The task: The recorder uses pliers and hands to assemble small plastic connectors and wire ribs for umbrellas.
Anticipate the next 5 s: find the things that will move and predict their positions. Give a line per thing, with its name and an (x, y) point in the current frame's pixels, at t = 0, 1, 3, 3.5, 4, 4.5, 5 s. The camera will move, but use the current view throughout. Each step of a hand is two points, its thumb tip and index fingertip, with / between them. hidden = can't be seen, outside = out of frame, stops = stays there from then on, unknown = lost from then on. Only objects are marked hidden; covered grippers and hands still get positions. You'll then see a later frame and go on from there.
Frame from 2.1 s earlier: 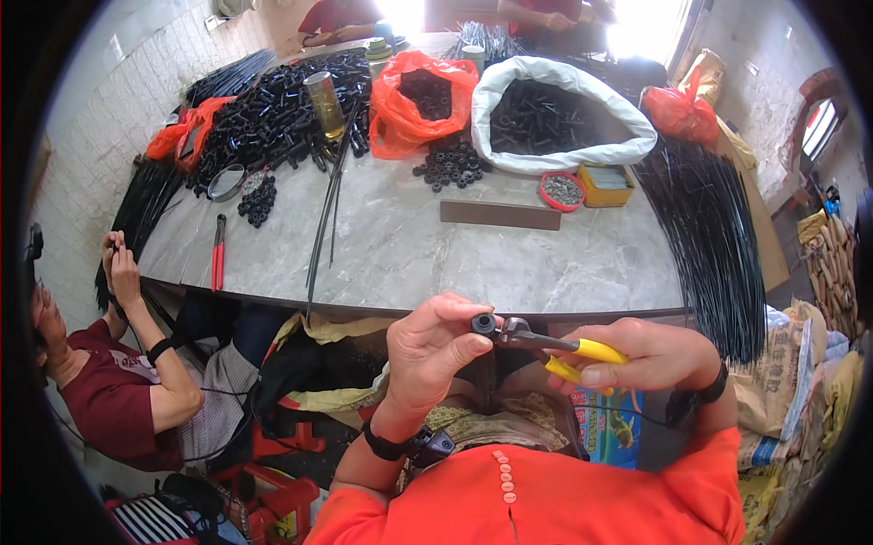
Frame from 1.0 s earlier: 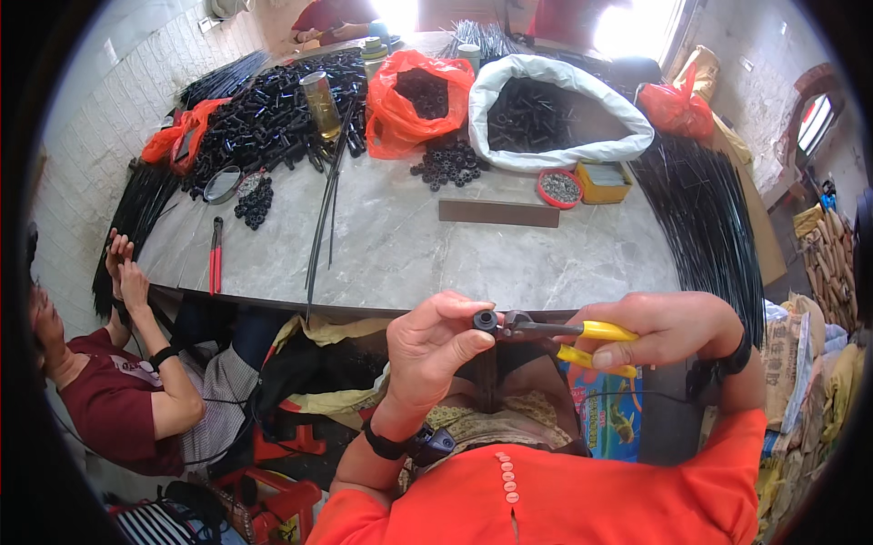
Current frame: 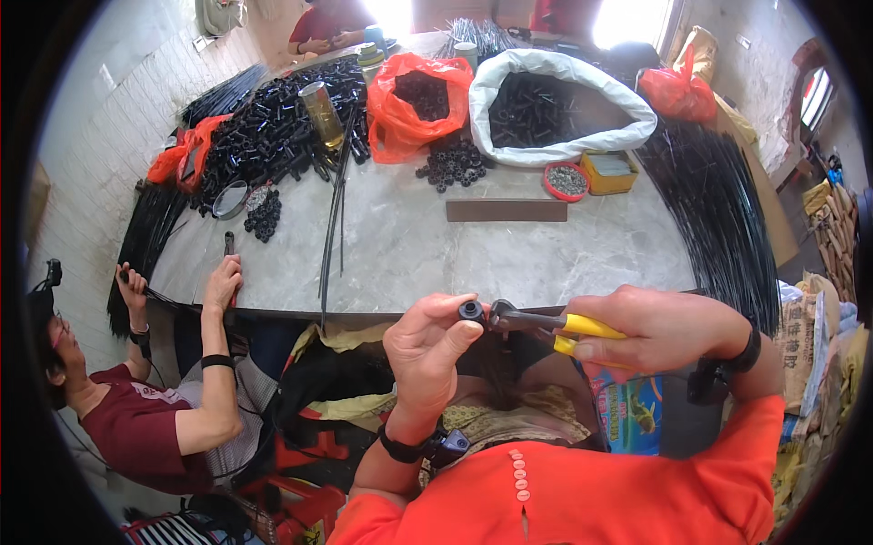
yellow-handled pliers: (559, 327) (569, 328) (625, 243) stops
black umbrella frame with runner: (491, 354) (494, 353) (477, 355) (589, 289) (587, 293) (574, 293) (564, 300)
left hand: (477, 325)/(469, 297) (489, 329)/(477, 303) (480, 375)/(480, 318) (521, 402)/(527, 368) (543, 345)/(550, 327) (545, 339)/(549, 336) (543, 331)/(545, 330)
right hand: (582, 355)/(584, 352) (594, 353)/(600, 352) (610, 338)/(602, 341) (719, 228)/(701, 232) (657, 206)/(653, 215) (643, 201)/(648, 216) (628, 211)/(637, 225)

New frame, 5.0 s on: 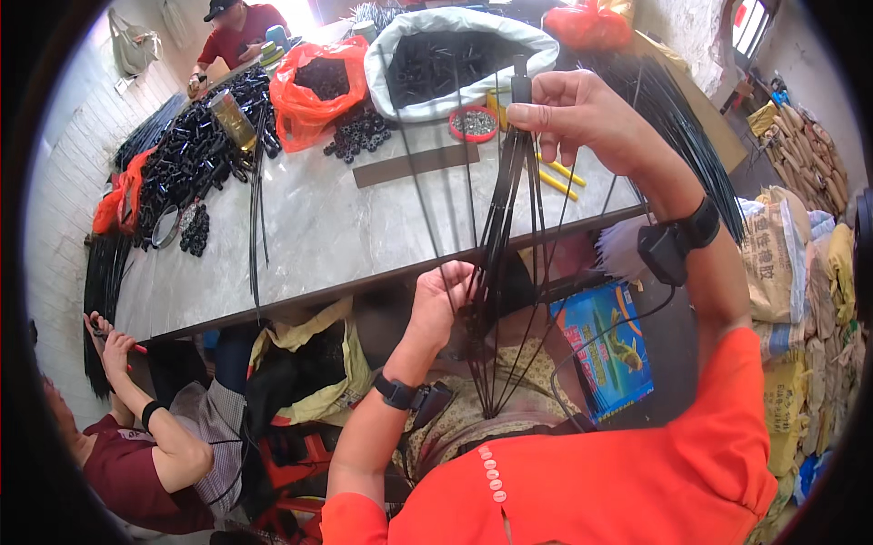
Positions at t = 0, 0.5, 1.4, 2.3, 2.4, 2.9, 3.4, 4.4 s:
black umbrella frame with runner: (498, 245) (510, 269) (645, 306) (607, 361) (606, 367) (588, 374) (580, 376) (580, 376)
left hand: (478, 278)/(481, 277) (457, 279)/(480, 274) (525, 337)/(533, 328) (589, 238)/(616, 202) (589, 237)/(616, 199) (580, 234)/(615, 192) (587, 240)/(614, 193) (589, 242)/(615, 194)
right hand: (512, 113)/(535, 132) (516, 127)/(538, 140) (752, 265)/(780, 236) (607, 417)/(613, 410) (604, 425)/(608, 421) (585, 430)/(587, 431) (569, 437)/(567, 439) (555, 407)/(572, 399)

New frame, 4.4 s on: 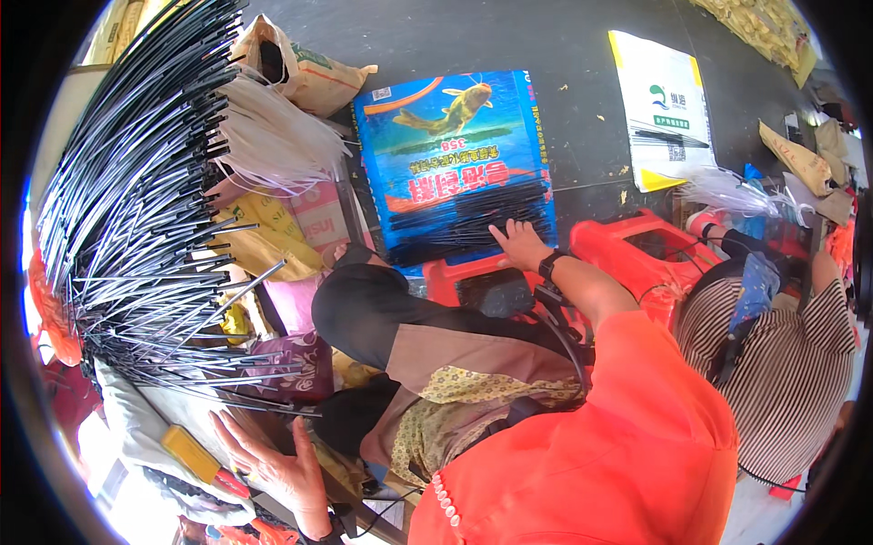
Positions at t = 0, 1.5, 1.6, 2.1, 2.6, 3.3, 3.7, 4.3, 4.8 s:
right hand: (502, 258)/(498, 230) (547, 302)/(552, 306) (550, 310)/(554, 314) (555, 335)/(557, 338) (558, 337)/(562, 339) (488, 245)/(491, 231) (388, 375)/(384, 361) (217, 423)/(213, 419) (249, 422)/(249, 416)

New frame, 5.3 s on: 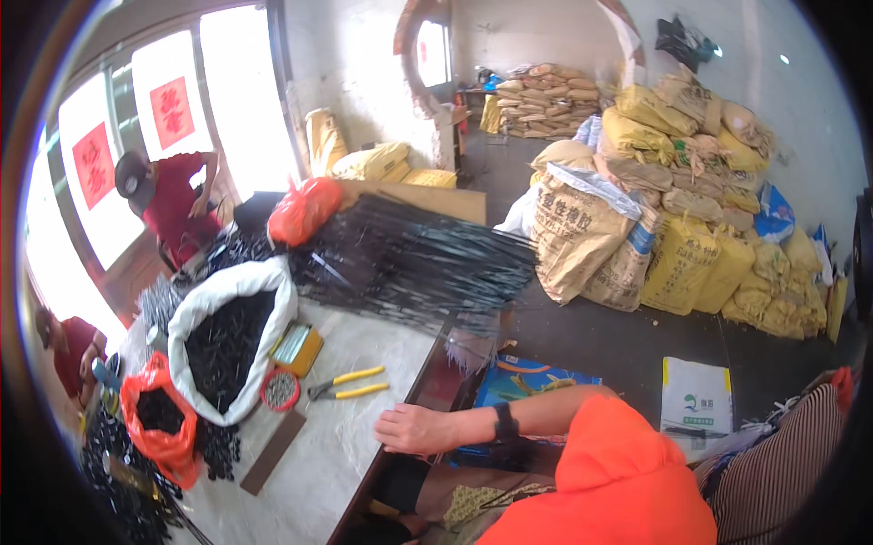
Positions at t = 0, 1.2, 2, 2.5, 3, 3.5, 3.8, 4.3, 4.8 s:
small bunch of black wire ribs: hidden (406, 320) (388, 330) (383, 343) (382, 353) (389, 356) (388, 358) (386, 365) (381, 364)
left hand: (426, 538)/(416, 530) (441, 470)/(439, 467) (440, 362)/(441, 361) (434, 360)/(440, 359) (422, 379)/(435, 375) (422, 386)/(428, 389) (428, 392)/(428, 394) stops
right hand: (403, 436)/(405, 422) (466, 322)/(463, 314) (430, 334)/(431, 330) (419, 355)/(419, 356) (421, 346)/(425, 351) (432, 370)/(444, 376) (436, 382)/(445, 387) (441, 362)/(438, 364) (447, 371)/(454, 358)

